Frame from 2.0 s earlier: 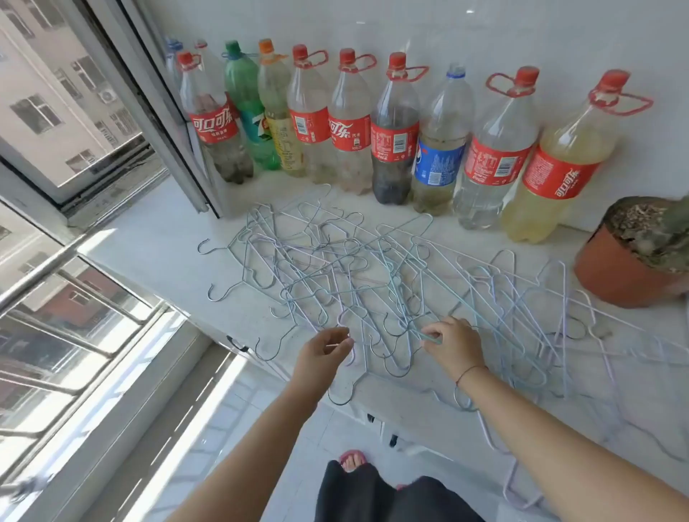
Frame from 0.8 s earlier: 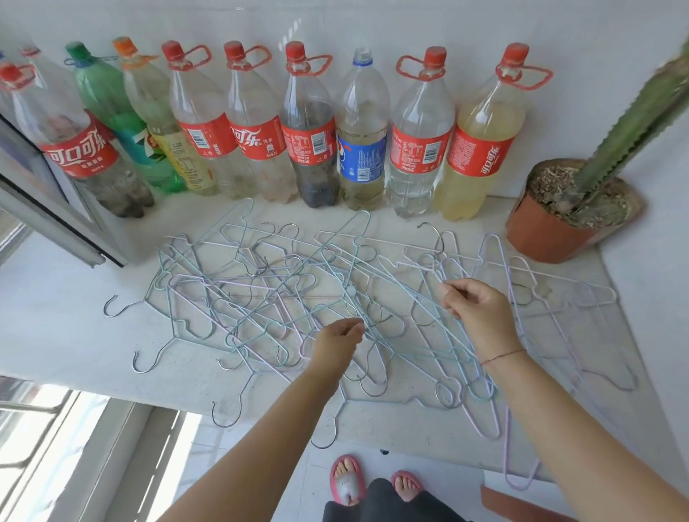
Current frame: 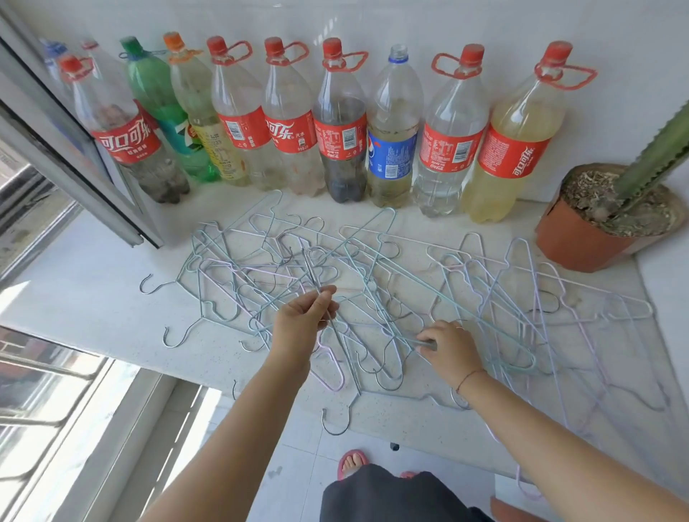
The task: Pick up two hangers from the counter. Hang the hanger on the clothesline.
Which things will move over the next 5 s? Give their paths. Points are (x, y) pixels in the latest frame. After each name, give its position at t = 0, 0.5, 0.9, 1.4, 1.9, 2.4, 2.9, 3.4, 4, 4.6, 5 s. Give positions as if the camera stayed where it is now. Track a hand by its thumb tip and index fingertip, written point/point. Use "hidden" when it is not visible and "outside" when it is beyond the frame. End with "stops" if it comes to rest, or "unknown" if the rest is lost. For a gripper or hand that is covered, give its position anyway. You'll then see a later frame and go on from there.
pale blue wire hanger: (325, 310) (303, 345) (244, 415) outside hidden hidden hidden hidden hidden hidden hidden
pale green wire hanger: (436, 301) (447, 298) (406, 371) outside hidden hidden hidden hidden hidden hidden hidden
left hand: (327, 295)/(337, 298) (297, 307)/(308, 304) (224, 374)/(238, 362) outside unknown
right hand: (418, 344)/(416, 337) (432, 294)/(428, 298) (372, 298)/(362, 302) outside unknown

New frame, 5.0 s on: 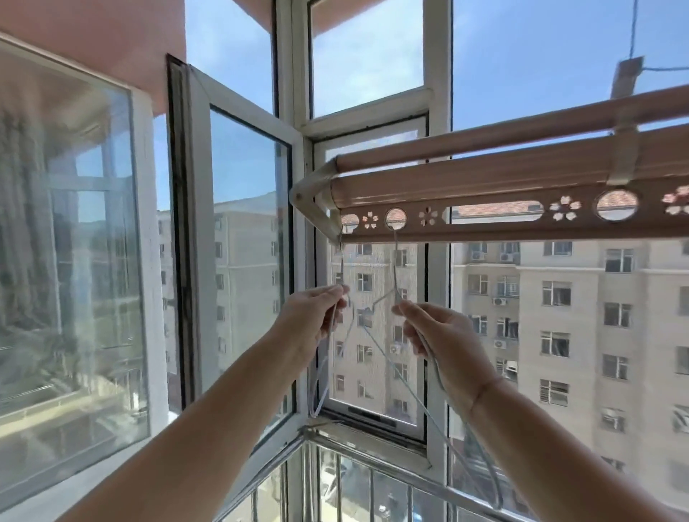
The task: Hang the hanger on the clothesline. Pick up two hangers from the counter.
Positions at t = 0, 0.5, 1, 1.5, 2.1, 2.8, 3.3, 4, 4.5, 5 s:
pale blue wire hanger: (332, 339) (348, 335) (312, 344) hidden hidden hidden hidden hidden hidden hidden
pale green wire hanger: (418, 371) (425, 371) (358, 371) hidden hidden hidden hidden hidden hidden hidden
left hand: (338, 292)/(351, 293) (328, 317)/(344, 328) outside/(467, 516) unknown
right hand: (399, 303)/(390, 313) (432, 314)/(414, 328) (583, 516)/(580, 487) unknown

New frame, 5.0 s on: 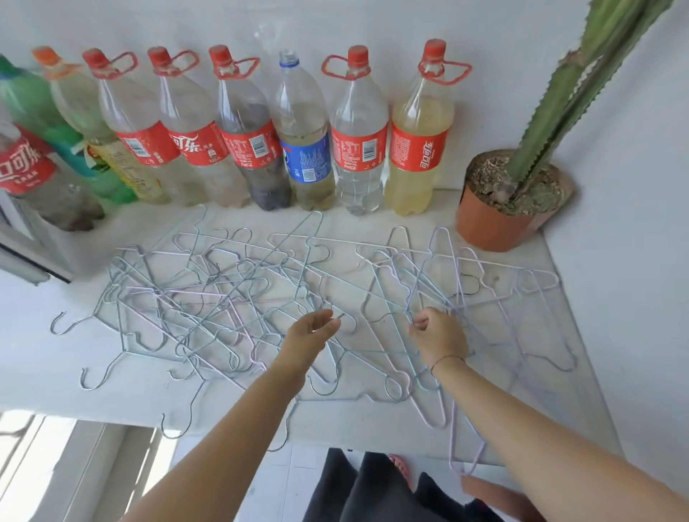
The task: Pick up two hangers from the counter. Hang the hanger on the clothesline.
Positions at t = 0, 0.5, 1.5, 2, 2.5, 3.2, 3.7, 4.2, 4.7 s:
mint green wire hanger: (323, 288) (308, 284) (323, 312) (302, 335) (257, 473) hidden hidden hidden hidden
lavender-blue wire hanger: (436, 296) (435, 306) (456, 337) (416, 339) (361, 425) hidden hidden hidden hidden
left hand: (338, 321)/(335, 314) (285, 306)/(281, 298) (303, 270)/(307, 263) (297, 287)/(295, 287) (215, 402)/(207, 409) unknown
right hand: (413, 323)/(413, 323) (416, 309)/(416, 306) (448, 306)/(443, 299) (413, 312)/(405, 308) (328, 359)/(318, 354) outside unknown

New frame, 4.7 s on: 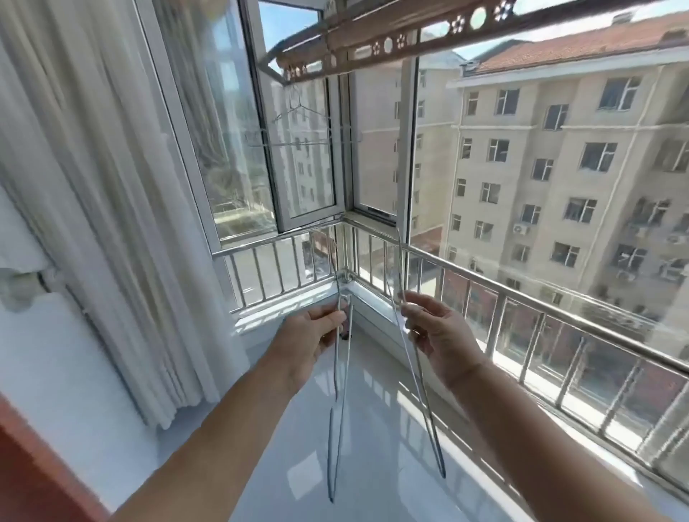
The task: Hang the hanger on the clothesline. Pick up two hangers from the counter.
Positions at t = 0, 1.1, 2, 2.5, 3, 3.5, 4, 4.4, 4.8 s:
mint green wire hanger: (340, 382) (289, 168) (307, 135) (311, 140) (325, 140) hidden hidden hidden hidden
lavender-blue wire hanger: (415, 366) (322, 159) (316, 132) (317, 133) (317, 135) (317, 135) hidden hidden hidden
left hand: (344, 318)/(349, 306) (296, 136)/(302, 132) (314, 104)/(321, 101) (316, 109)/(323, 116) (319, 167)/(322, 172) (367, 222)/(378, 222) (458, 341)/(498, 340) outside unknown
right hand: (399, 308)/(395, 295) (328, 134)/(328, 128) (332, 108)/(335, 104) (336, 108)/(340, 109) (342, 163)/(347, 162) (385, 217)/(401, 211) (524, 357)/(602, 378) outside unknown

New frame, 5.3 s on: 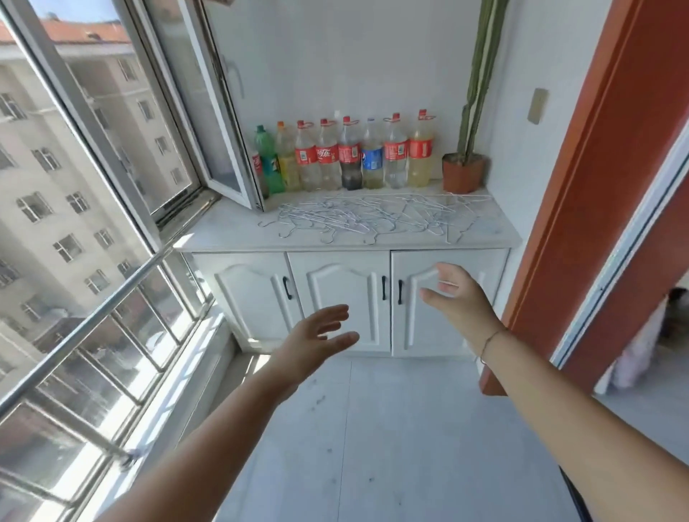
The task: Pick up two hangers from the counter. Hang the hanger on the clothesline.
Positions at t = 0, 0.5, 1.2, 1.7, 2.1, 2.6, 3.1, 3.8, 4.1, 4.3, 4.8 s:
pink wire hanger: hidden hidden (340, 211) (340, 211) (340, 211) (338, 220) (336, 193) (328, 190) (320, 212) (305, 240) (306, 417)
teal green wire hanger: hidden hidden hidden (401, 211) (399, 193) (395, 187) (384, 187) (366, 177) (347, 189) (333, 202) (311, 306)
left hand: (358, 334)/(352, 306) (393, 239)/(386, 227) (380, 210)/(377, 207) (373, 204)/(367, 207) (358, 207)/(353, 208) (350, 201)/(342, 210) (337, 181)/(336, 181) (315, 165)/(312, 164) (307, 184)/(299, 179) (293, 206)/(280, 203) (237, 361)/(206, 362)
right hand: (418, 287)/(433, 262) (440, 215)/(445, 207) (414, 205)/(414, 202) (406, 220)/(404, 220) (399, 195)/(398, 195) (388, 183)/(387, 180) (378, 178)/(377, 175) (349, 166)/(348, 164) (328, 176)/(323, 178) (313, 188)/(302, 194) (256, 284)/(229, 297)

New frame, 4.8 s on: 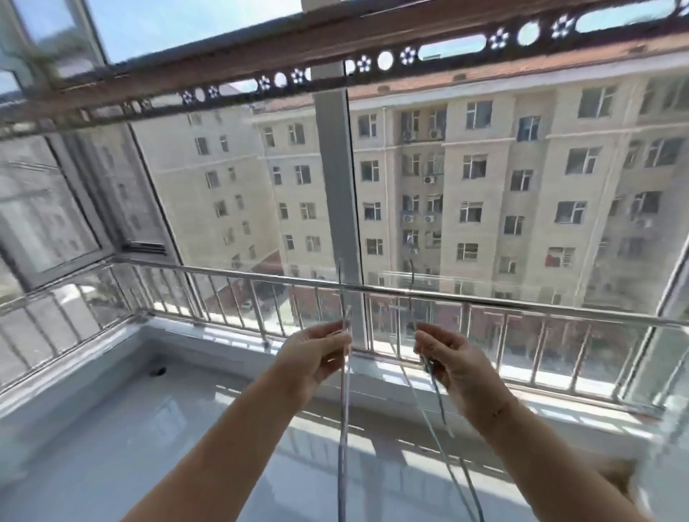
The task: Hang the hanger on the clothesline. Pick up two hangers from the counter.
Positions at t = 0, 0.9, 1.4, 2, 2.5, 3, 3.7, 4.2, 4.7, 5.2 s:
pink wire hanger: (344, 414) (71, 289) (23, 248) (6, 204) (6, 189) (13, 183) (5, 186) (5, 186) hidden hidden
teal green wire hanger: (433, 409) (158, 272) (97, 241) (71, 211) (75, 192) (85, 193) (96, 194) (93, 186) hidden hidden
left hand: (351, 340)/(356, 328) (76, 249)/(85, 244) (32, 222)/(40, 216) (24, 183)/(32, 179) (33, 167)/(41, 163) (48, 165)/(56, 163) (50, 206)/(60, 205) (108, 255)/(126, 244) (164, 287)/(188, 271) (229, 356)/(267, 339)
right hand: (418, 340)/(408, 328) (133, 236)/(132, 232) (74, 208)/(74, 202) (49, 178)/(50, 171) (50, 163)/(54, 156) (62, 164)/(68, 160) (87, 200)/(97, 195) (125, 245)/(146, 232) (188, 285)/(216, 270) (261, 372)/(303, 371)

